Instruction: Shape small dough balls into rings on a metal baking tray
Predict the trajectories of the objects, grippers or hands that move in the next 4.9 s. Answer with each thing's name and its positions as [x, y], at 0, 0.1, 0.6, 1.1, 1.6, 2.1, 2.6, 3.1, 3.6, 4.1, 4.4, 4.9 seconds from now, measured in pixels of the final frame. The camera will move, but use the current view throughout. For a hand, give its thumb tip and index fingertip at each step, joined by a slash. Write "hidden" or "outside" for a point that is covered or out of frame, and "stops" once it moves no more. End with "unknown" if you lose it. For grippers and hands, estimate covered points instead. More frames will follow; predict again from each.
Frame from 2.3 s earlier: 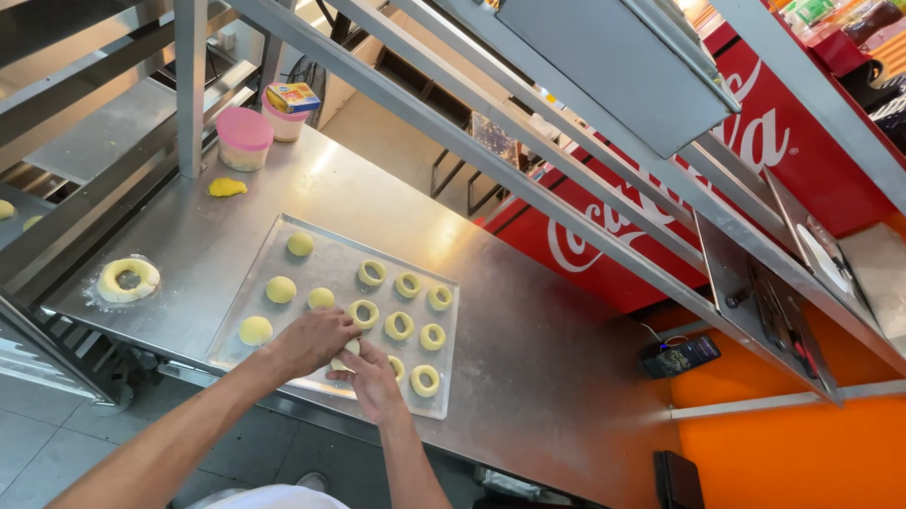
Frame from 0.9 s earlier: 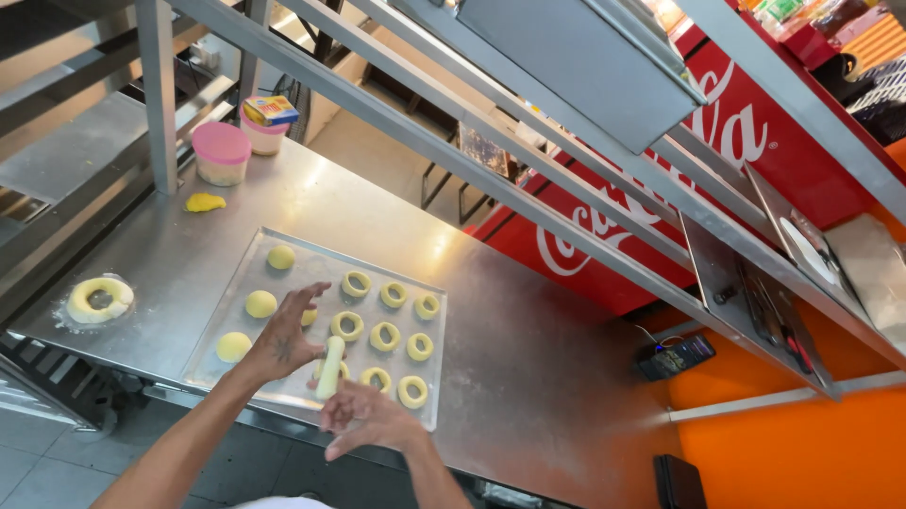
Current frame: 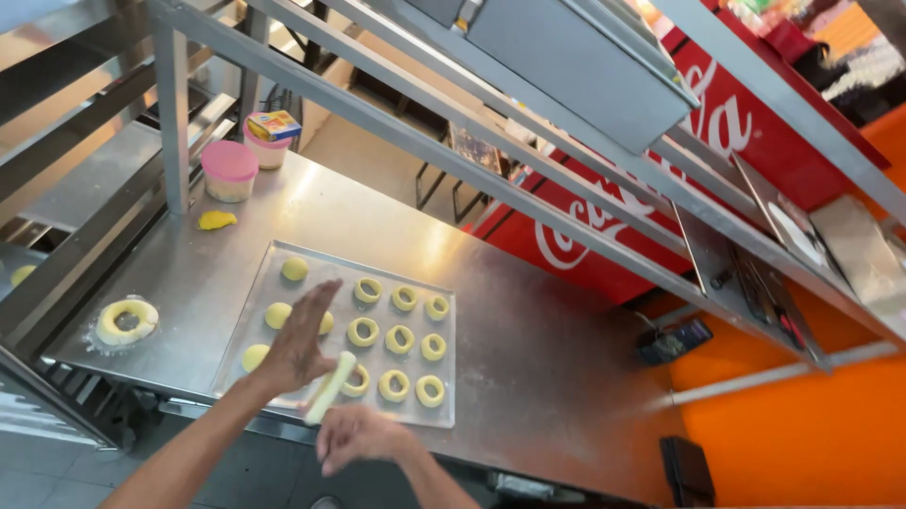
pale yellow dough piece: [330, 387] [339, 388] [344, 381] [272, 380] [266, 366] [316, 322] [331, 293] [342, 251] [340, 272] [339, 272] stops
left hand: [354, 367]/[338, 285] [329, 382]/[326, 306] [336, 374]/[335, 302] [267, 376]/[263, 299] [266, 353]/[278, 262] [309, 316]/[301, 234] [338, 299]/[334, 227] [348, 252]/[360, 239] [340, 256]/[348, 243] [341, 277]/[336, 270] [332, 251]/[325, 233] [333, 255]/[327, 244]
right hand: [323, 467]/[321, 455] [355, 459]/[353, 444] [349, 430]/[338, 407] [279, 437]/[280, 418] [249, 422]/[244, 413] [339, 349]/[329, 340] [349, 297]/[349, 294] [390, 315]/[408, 304] [437, 327]/[449, 310] [416, 327]/[426, 312] [390, 323]/[402, 308] [335, 276]/[341, 256]

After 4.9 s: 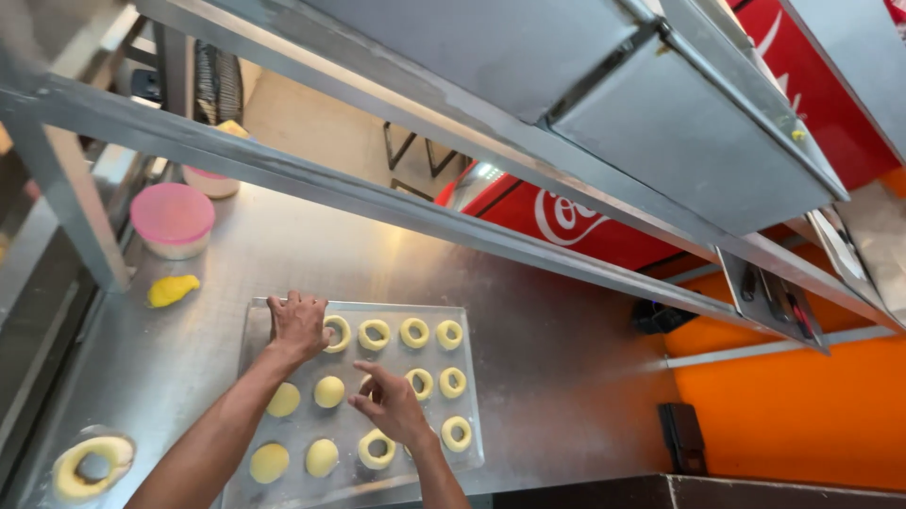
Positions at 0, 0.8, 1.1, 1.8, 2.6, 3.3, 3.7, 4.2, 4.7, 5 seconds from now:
pale yellow dough piece: [279, 333] [279, 333] [279, 333] [275, 338] [277, 334] [365, 385] [381, 414] [370, 411] [376, 422] [373, 443]
left hand: [331, 330]/[320, 316] [238, 343]/[219, 324] [216, 440]/[213, 416] [210, 452]/[218, 426] [218, 450]/[221, 424] [371, 408]/[374, 402] [392, 442]/[404, 417] [369, 433]/[368, 426] [378, 442]/[378, 422] [372, 464]/[374, 409]
right hand: [351, 399]/[353, 367] [329, 382]/[318, 352] [283, 362]/[274, 334] [281, 367]/[272, 337] [270, 339]/[280, 349] [384, 420]/[365, 392] [404, 473]/[390, 451] [391, 458]/[387, 451] [374, 508]/[383, 428] outside

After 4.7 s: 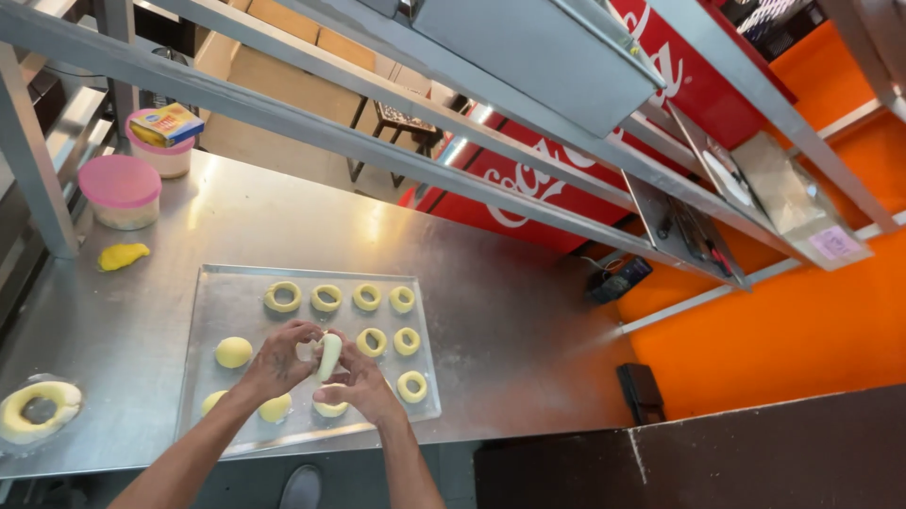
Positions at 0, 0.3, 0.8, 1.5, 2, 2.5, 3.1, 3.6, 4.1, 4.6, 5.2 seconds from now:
pale yellow dough piece: [328, 356] [326, 374] [289, 410] [209, 423] [239, 401] [260, 357] [249, 336] [249, 290] stops
left hand: [325, 358]/[324, 341] [317, 373]/[317, 323] [306, 387]/[263, 313] [201, 404]/[171, 317] [220, 394]/[216, 299] [256, 356]/[216, 275] [240, 306]/[249, 273] [257, 293]/[264, 273] [237, 283]/[252, 272] [229, 292]/[222, 273] [180, 424]/[184, 392]
right hand: [316, 395]/[324, 333] [344, 439]/[338, 414] [323, 484]/[317, 468] outside/[226, 491] [244, 451]/[240, 435] [296, 400]/[285, 383] [284, 395]/[279, 390] [388, 358]/[402, 333] [386, 354]/[396, 330] [297, 367]/[295, 340] [240, 363]/[229, 340]

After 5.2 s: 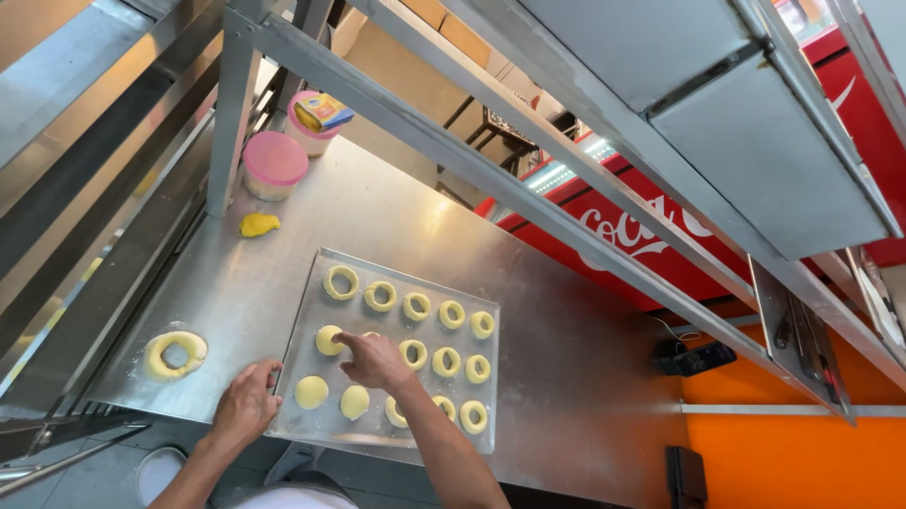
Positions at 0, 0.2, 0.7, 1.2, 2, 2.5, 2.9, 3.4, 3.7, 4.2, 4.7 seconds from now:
pale yellow dough piece: [330, 339] [330, 340] [331, 345] [332, 333] [404, 378] [426, 357] [421, 363] [433, 364] [427, 364] [441, 391] [403, 397]
left hand: [272, 399]/[280, 369] [268, 398]/[281, 371] [277, 403]/[282, 373] [281, 407]/[282, 378] [407, 398]/[408, 380] [444, 387]/[441, 375] [432, 384]/[436, 371] [450, 389]/[450, 385] [452, 394]/[452, 386] [455, 415]/[467, 382] [420, 390]/[434, 337]
right hand: [341, 364]/[335, 337] [341, 363]/[331, 338] [343, 368]/[330, 346] [344, 356]/[338, 360] [412, 408]/[416, 396] [438, 387]/[450, 375] [425, 393]/[432, 383] [453, 399]/[460, 377] [444, 390]/[446, 375] [448, 450]/[467, 398] [427, 497]/[434, 478]

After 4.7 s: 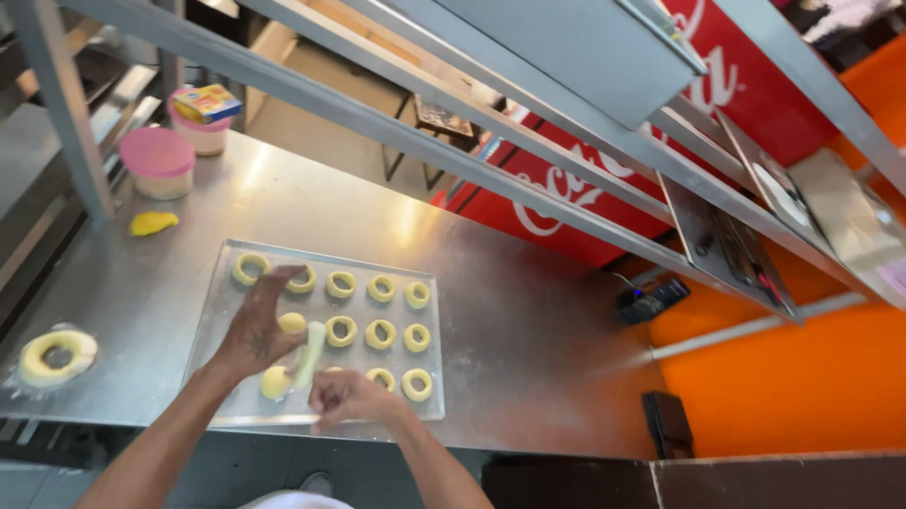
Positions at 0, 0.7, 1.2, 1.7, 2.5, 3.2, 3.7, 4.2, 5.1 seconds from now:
pale yellow dough piece: [309, 355] [266, 371] [257, 378] [249, 365] [238, 309] [242, 315] [249, 316] stops
left hand: [306, 332]/[304, 272] [275, 337]/[248, 261] [250, 412]/[243, 305] [264, 330]/[223, 243] [230, 305]/[239, 283] [230, 299]/[229, 275] [235, 330]/[236, 329] [232, 330]/[248, 319] [190, 387]/[196, 350]
right hand: [314, 430]/[322, 411] [270, 466]/[264, 440] [255, 405]/[270, 389] [274, 454]/[269, 436] [290, 354]/[289, 306] [344, 360]/[352, 334] [328, 357]/[330, 331] [319, 348]/[316, 318] [304, 338]/[293, 314]

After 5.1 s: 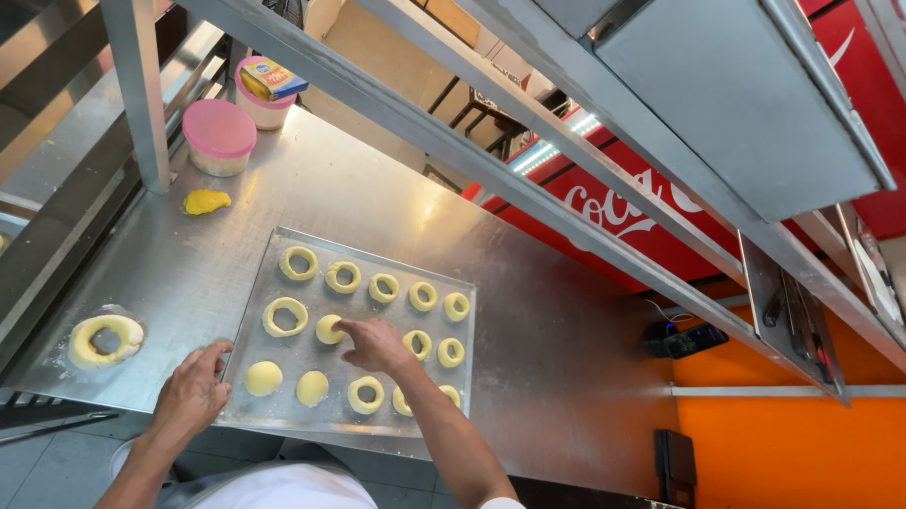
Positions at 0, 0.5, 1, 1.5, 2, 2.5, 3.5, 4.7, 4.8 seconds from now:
pale yellow dough piece: [330, 329] [327, 333] [331, 326] [338, 362] [410, 396] [425, 404] [408, 416] [347, 404] [358, 413]
left hand: [223, 389]/[232, 350] [223, 388]/[229, 351] [229, 381]/[236, 343] [306, 390]/[311, 352] [406, 412]/[415, 398] [428, 415]/[455, 385] [402, 429]/[420, 390] [343, 414]/[350, 337] [361, 445]/[379, 374]
right hand: [343, 356]/[334, 326] [335, 365]/[327, 332] [353, 360]/[331, 332] [345, 373]/[345, 365] [437, 398]/[430, 394] [451, 445]/[429, 413] [398, 471]/[413, 416] [362, 486]/[362, 468] [371, 469]/[359, 433]

